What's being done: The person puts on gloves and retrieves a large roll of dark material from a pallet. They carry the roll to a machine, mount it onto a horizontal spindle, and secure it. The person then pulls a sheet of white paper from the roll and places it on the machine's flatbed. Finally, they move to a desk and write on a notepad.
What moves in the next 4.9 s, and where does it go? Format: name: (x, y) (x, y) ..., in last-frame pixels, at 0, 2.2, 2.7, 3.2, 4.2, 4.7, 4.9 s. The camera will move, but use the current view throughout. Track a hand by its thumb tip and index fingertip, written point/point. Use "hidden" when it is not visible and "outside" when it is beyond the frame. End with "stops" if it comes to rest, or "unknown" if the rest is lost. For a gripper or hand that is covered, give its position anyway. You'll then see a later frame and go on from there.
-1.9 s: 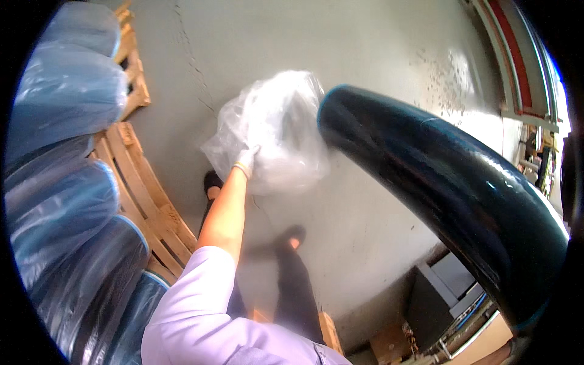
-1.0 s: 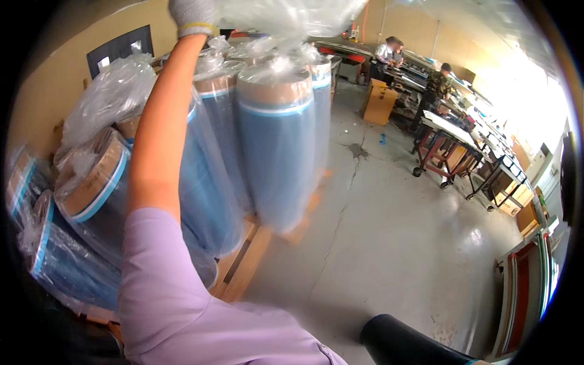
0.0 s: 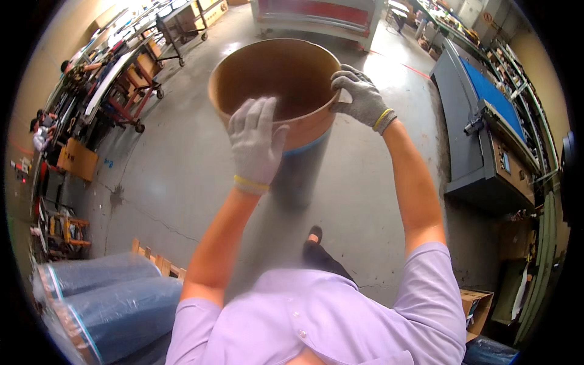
large roll of black film with white backing: (287, 132) outside outside (289, 2) (290, 17) (296, 7) (298, 3)
left hand: (280, 130)/(270, 114) outside outside outside outside (246, 6)/(245, 11) (253, 2)/(249, 5)
right hand: (335, 106)/(337, 88) outside outside (313, 21)/(315, 25) (336, 56)/(333, 61) (354, 14)/(356, 18) (342, 8)/(348, 8)

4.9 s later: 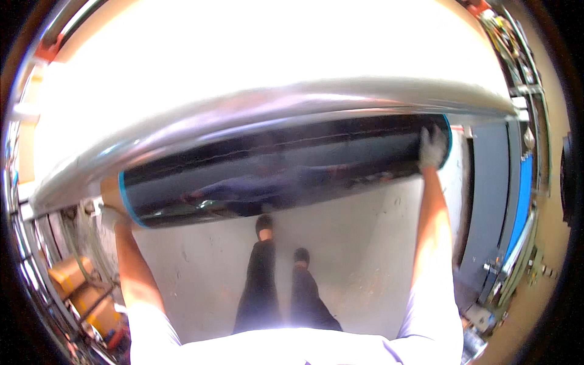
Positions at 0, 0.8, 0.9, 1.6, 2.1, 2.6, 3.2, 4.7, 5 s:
large roll of black film with white backing: (278, 169) (291, 138) (290, 136) (312, 122) (316, 120) (315, 124) (318, 122) (313, 149) (308, 151)
left hand: (106, 197)/(111, 212) (142, 152)/(135, 157) (199, 121)/(188, 119) (298, 166)/(286, 134) (304, 116)/(284, 94) (330, 156)/(318, 119) (312, 124)/(296, 97) (325, 178)/(318, 142) (328, 177)/(323, 141)
right hand: (423, 130)/(436, 126) (341, 164)/(355, 139) (338, 175)/(346, 151) (418, 143)/(424, 140) (427, 141)/(431, 138) (432, 125)/(443, 121) (432, 128)/(442, 126) (409, 134)/(414, 135) (411, 134)/(412, 139)

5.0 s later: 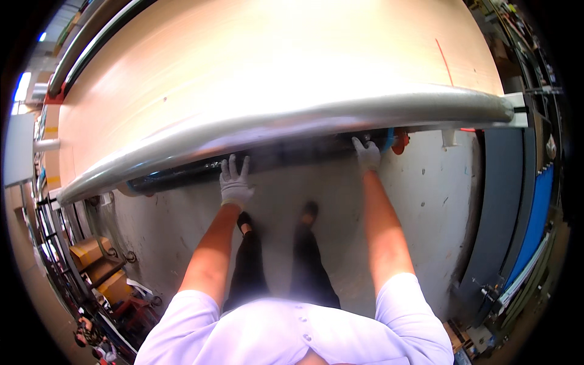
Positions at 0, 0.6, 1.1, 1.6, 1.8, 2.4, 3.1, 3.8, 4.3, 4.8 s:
large roll of black film with white backing: (269, 157) (231, 159) (194, 162) (194, 162) (194, 162) (194, 162) (194, 162) (194, 162) (186, 159) (252, 121)
strip of clear tape: hidden (242, 178) (106, 232) (78, 235) (71, 243) (69, 224) (66, 208) (66, 204) hidden hidden
left hand: (255, 188)/(246, 156) (240, 186)/(232, 169) (183, 210)/(181, 199) (99, 208)/(101, 199) (92, 230)/(92, 222) (99, 240)/(105, 238) (91, 235)/(92, 232) (71, 211)/(67, 201) (181, 228)/(179, 223) (205, 211)/(212, 210)
right hand: (361, 141)/(365, 146) (250, 177)/(257, 195) unknown

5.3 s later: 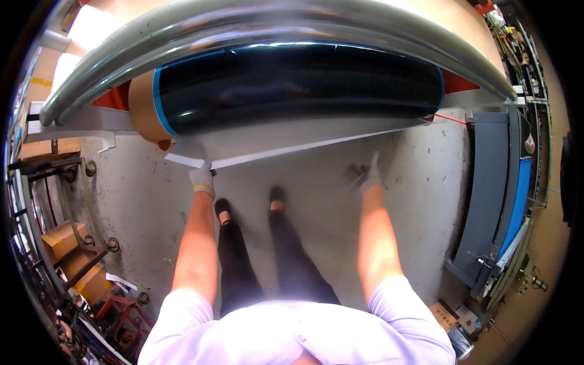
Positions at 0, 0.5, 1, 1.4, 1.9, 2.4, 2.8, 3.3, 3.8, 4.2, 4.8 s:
large roll of black film with white backing: (287, 87) (295, 86) (292, 97) (295, 120) (318, 113) (269, 63) (278, 69) (323, 123) (348, 128) (337, 121) (317, 16)
left hand: (208, 159)/(208, 161) (210, 240)/(209, 238) (229, 319)/(222, 311) (227, 361)/(220, 354) (162, 317)/(127, 293) (180, 228)/(175, 205) (284, 223)/(272, 212) (377, 310)/(373, 293) (349, 300)/(345, 293) (353, 329)/outside (80, 37)/(63, 58)
right hand: (377, 151)/(362, 167) (434, 169)/(431, 177) (411, 247)/(423, 237) (439, 279)/(438, 271) (502, 281)/(496, 273) unknown

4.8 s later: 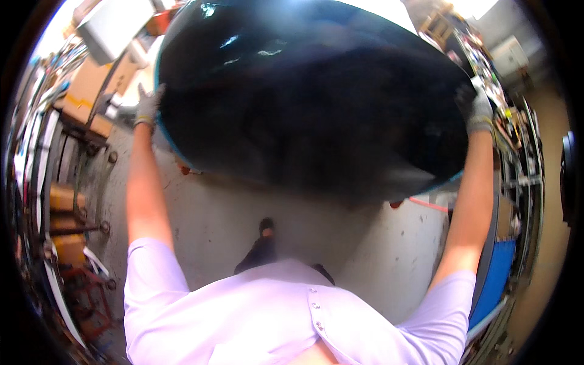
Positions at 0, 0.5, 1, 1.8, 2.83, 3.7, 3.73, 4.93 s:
large roll of black film with white backing: (306, 114) (330, 119) (325, 146) (304, 187) (287, 186) (290, 187) (292, 187) (309, 98)
left hand: (163, 85)/(144, 85) (149, 89)/(149, 90) (140, 136)/(140, 141) (144, 174)/(143, 175) (149, 166)/(146, 167) (148, 142)/(147, 142) (149, 141)/(148, 142) (242, 75)/(228, 57)
right hand: (474, 83)/(461, 80) (453, 157)/(465, 163) (452, 172)/(450, 169) (424, 206)/(425, 206) (428, 214)/(426, 211) (399, 158)/(406, 140) (396, 158)/(401, 138) (364, 93)/(378, 75)

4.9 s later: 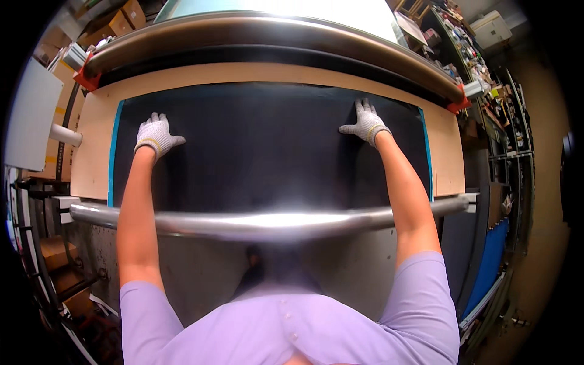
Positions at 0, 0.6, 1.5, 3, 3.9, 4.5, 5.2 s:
large roll of black film with white backing: (269, 155) (280, 143) (251, 163) (216, 139) (176, 129) (167, 145) (97, 68)
left hand: (180, 140)/(160, 116) (189, 77)/(172, 60) (156, 182)/(138, 167) (57, 234)/(55, 224) (33, 163)/(31, 154) (36, 161)/(35, 157) (76, 104)/(72, 106)
right hand: (341, 131)/(359, 99) (313, 106)/(322, 84) (290, 143)/(289, 133) (223, 169)/(229, 142) (140, 170)/(144, 139) (144, 177)/(149, 143) (59, 261)/(61, 263)

